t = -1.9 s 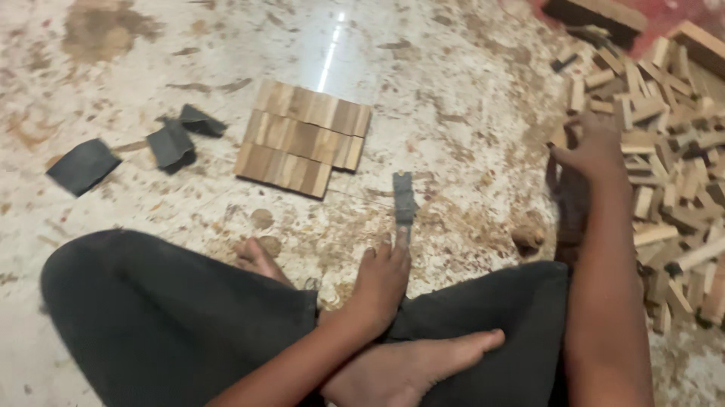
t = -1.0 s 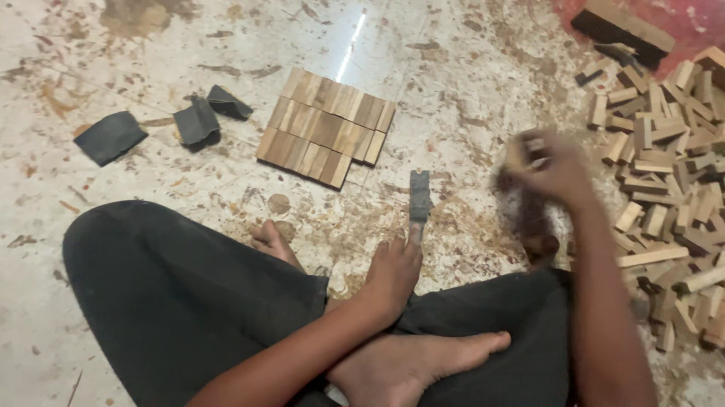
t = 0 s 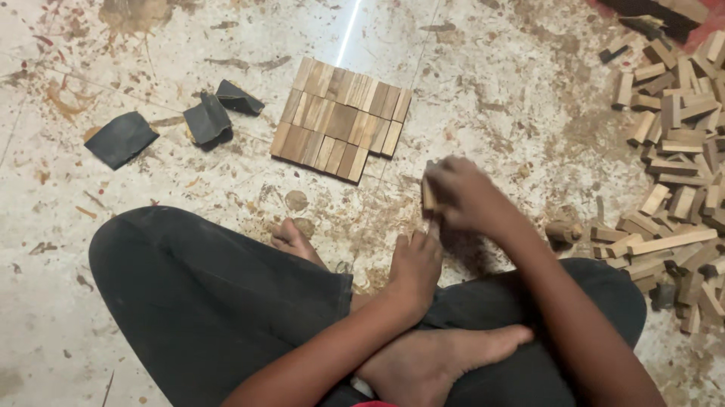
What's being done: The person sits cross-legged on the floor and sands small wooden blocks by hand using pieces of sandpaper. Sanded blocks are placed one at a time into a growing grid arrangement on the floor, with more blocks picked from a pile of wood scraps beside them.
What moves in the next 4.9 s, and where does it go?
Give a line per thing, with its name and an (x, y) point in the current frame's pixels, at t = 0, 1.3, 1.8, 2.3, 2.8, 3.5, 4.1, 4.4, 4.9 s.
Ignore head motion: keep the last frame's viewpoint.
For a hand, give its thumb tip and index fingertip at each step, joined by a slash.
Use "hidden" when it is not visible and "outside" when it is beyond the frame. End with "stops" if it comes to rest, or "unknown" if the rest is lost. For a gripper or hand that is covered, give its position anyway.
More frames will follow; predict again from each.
sandpaper-wrapped file: (432, 222) (435, 169) (441, 188) (442, 191) (442, 197) (441, 199) (440, 212) stops
pair of brown wooden blocks: (429, 194) (417, 200) (376, 186) (369, 175) stops
left hand: (425, 272)/(433, 242) (415, 276)/(416, 278) (425, 270)/(427, 270) (425, 286)/(427, 286) (422, 291)/(425, 292) (419, 296)/(422, 296) (425, 278)/(435, 250) stops
right hand: (439, 208)/(429, 172) (424, 211)/(408, 179) (378, 209)/(382, 165) (369, 199)/(377, 179) (362, 196)/(374, 184) (362, 200)/(379, 187) (389, 163)/(414, 96) (398, 162)/(415, 97) (398, 156)/(414, 95)

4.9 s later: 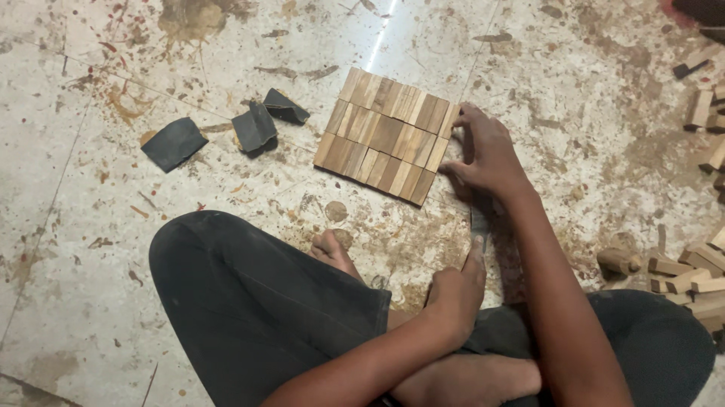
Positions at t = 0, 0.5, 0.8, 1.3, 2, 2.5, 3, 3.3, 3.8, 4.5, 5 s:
sandpaper-wrapped file: (480, 219) (463, 215) (460, 214) (464, 210) (472, 206) (471, 207) (466, 219) (471, 181) (467, 224) (470, 220) (469, 182)
pair of small wooden blocks: hidden hidden hidden (592, 175) (534, 191) (495, 200) (474, 201) (470, 207) (468, 198) (471, 190) (468, 209)
left hand: (461, 292)/(473, 259) (441, 287)/(456, 259) (440, 295)/(462, 255) (439, 289)/(460, 253) (448, 287)/(465, 250) (450, 285)/(465, 252) (448, 293)/(464, 254) (450, 287)/(466, 251) (448, 292)/(464, 253) (453, 286)/(466, 258) (450, 284)/(464, 254)
right hand: (442, 166)/(463, 105) (598, 164)/(616, 135) outside (574, 192)/(593, 158) (539, 218)/(543, 171) (500, 225)/(503, 185) (478, 228)/(478, 178) (482, 229)/(476, 186) (478, 214)/(481, 180) (470, 210)/(482, 170) (475, 226)/(475, 184)

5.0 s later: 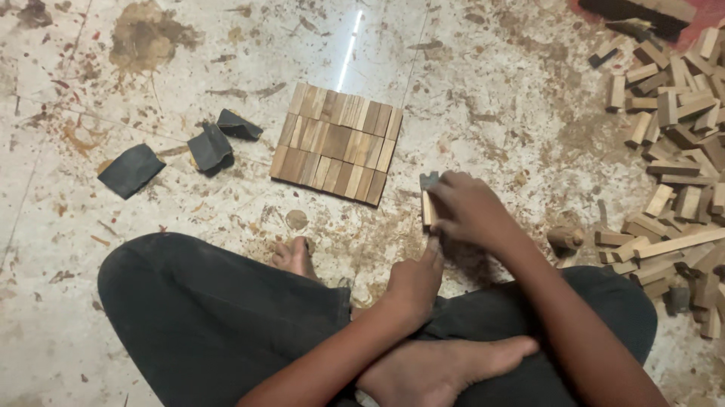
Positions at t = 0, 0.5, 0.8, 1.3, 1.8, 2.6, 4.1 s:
sandpaper-wrapped file: (429, 183) (435, 224) hidden hidden hidden (431, 214) (431, 210)
pair of small wooden blocks: (429, 208) (370, 127) (316, 92) (305, 95) (304, 88) (300, 97) (300, 97)
left hand: (422, 283)/(433, 252) (433, 287)/(436, 273) (441, 279)/(445, 257) (447, 309)/(450, 281) (448, 295)/(454, 262) (418, 295)/(427, 258) (416, 291)/(430, 253)
right hand: (435, 223)/(431, 184) (373, 149)/(382, 109) (317, 112)/(330, 77) (309, 116)/(316, 74) (307, 101)/(306, 79) (614, 188)/(621, 170) (562, 197)/(545, 155)

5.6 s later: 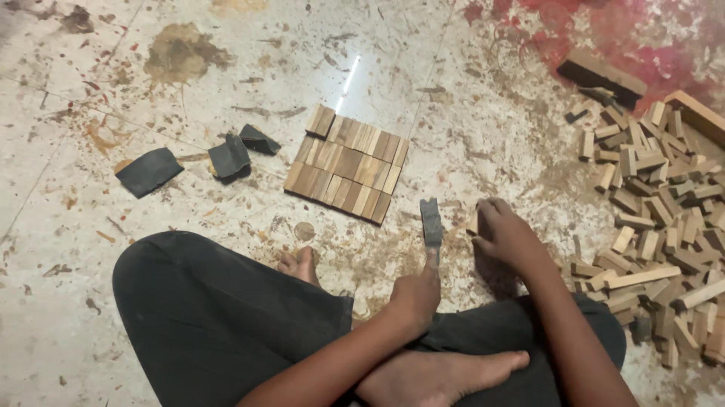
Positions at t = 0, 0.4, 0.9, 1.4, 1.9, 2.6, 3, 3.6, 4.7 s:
sandpaper-wrapped file: (432, 231) (432, 231) (429, 213) (428, 248) (428, 246) (423, 217) (424, 241) (437, 235) (446, 235)
pair of small wooden blocks: (481, 223) (474, 218) (427, 234) (423, 223) (422, 212) (431, 239) (440, 212) (438, 181) (341, 124)
left hand: (429, 289)/(428, 258) (435, 281)/(428, 254) (421, 306)/(429, 274) (425, 301)/(430, 280) (429, 297)/(430, 278) (414, 326)/(424, 276) (416, 310)/(425, 276) (427, 303)/(435, 279) (442, 320)/(453, 280)
right hand: (476, 237)/(481, 203) (474, 236)/(478, 204) (438, 252)/(418, 217) (432, 240)/(414, 207) (428, 229)/(415, 197) (435, 243)/(422, 216) (440, 230)/(434, 193) (450, 206)/(439, 165) (345, 148)/(350, 108)

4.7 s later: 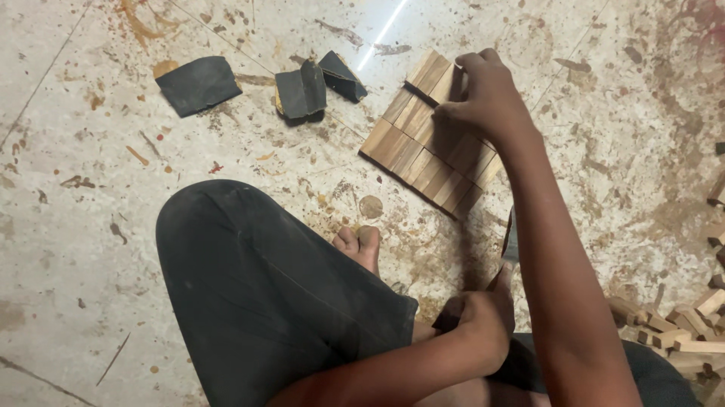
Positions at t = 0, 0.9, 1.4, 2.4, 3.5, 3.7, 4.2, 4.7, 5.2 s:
sandpaper-wrapped file: (511, 241) (485, 235) (471, 223) (486, 223) (491, 228) (495, 232) (497, 234) (525, 222) (513, 229)
pair of pale wooden blocks: hidden hidden hidden (561, 223) (555, 221) (553, 225) (510, 239) (528, 214) (530, 201)
left hand: (480, 328)/(502, 289) (444, 310)/(474, 278) (433, 293)/(457, 265) (463, 280)/(472, 257) (480, 278)/(476, 251) (470, 288)/(477, 272) (461, 293)/(469, 275) (487, 285)/(510, 256) (476, 296)/(495, 255)
right hand: (437, 114)/(458, 63) (707, 268)/outside (724, 236)/outside (584, 226)/(594, 204) (548, 248)/(575, 201) (545, 251)/(568, 208) (504, 261)/(519, 220) (519, 235)/(542, 200) (524, 218)/(544, 189)

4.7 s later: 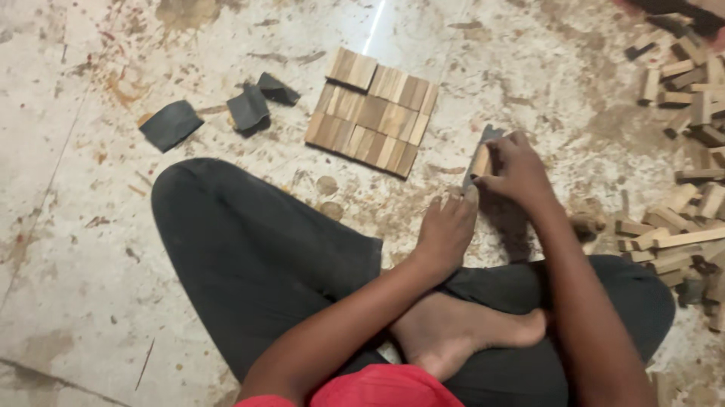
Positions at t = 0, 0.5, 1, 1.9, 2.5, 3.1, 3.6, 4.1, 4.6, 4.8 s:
sandpaper-wrapped file: (473, 164) (472, 177) (466, 187) (471, 172) (464, 186) (482, 166) (476, 174) (481, 151) (477, 173) (469, 183)
pair of pale wooden blocks: (483, 161) (481, 149) (470, 168) (489, 148) (479, 166) (524, 134) (500, 148) (469, 169) (523, 137) (492, 151)
left hand: (460, 233)/(470, 198) (458, 248)/(463, 205) (450, 251)/(458, 201) (441, 245)/(452, 197) (440, 253)/(455, 207) (470, 218)/(460, 202) (455, 258)/(459, 203) (453, 258)/(451, 201) (454, 259)/(457, 207) (452, 258)/(455, 207)
right hand: (479, 181)/(491, 144) (480, 166)/(491, 135) (468, 179)/(480, 146) (484, 164)/(497, 134) (480, 171)/(494, 141) (500, 151)/(528, 134) (479, 163)/(506, 136) (465, 181)/(488, 148) (500, 146)/(533, 127) (481, 165)/(509, 134)

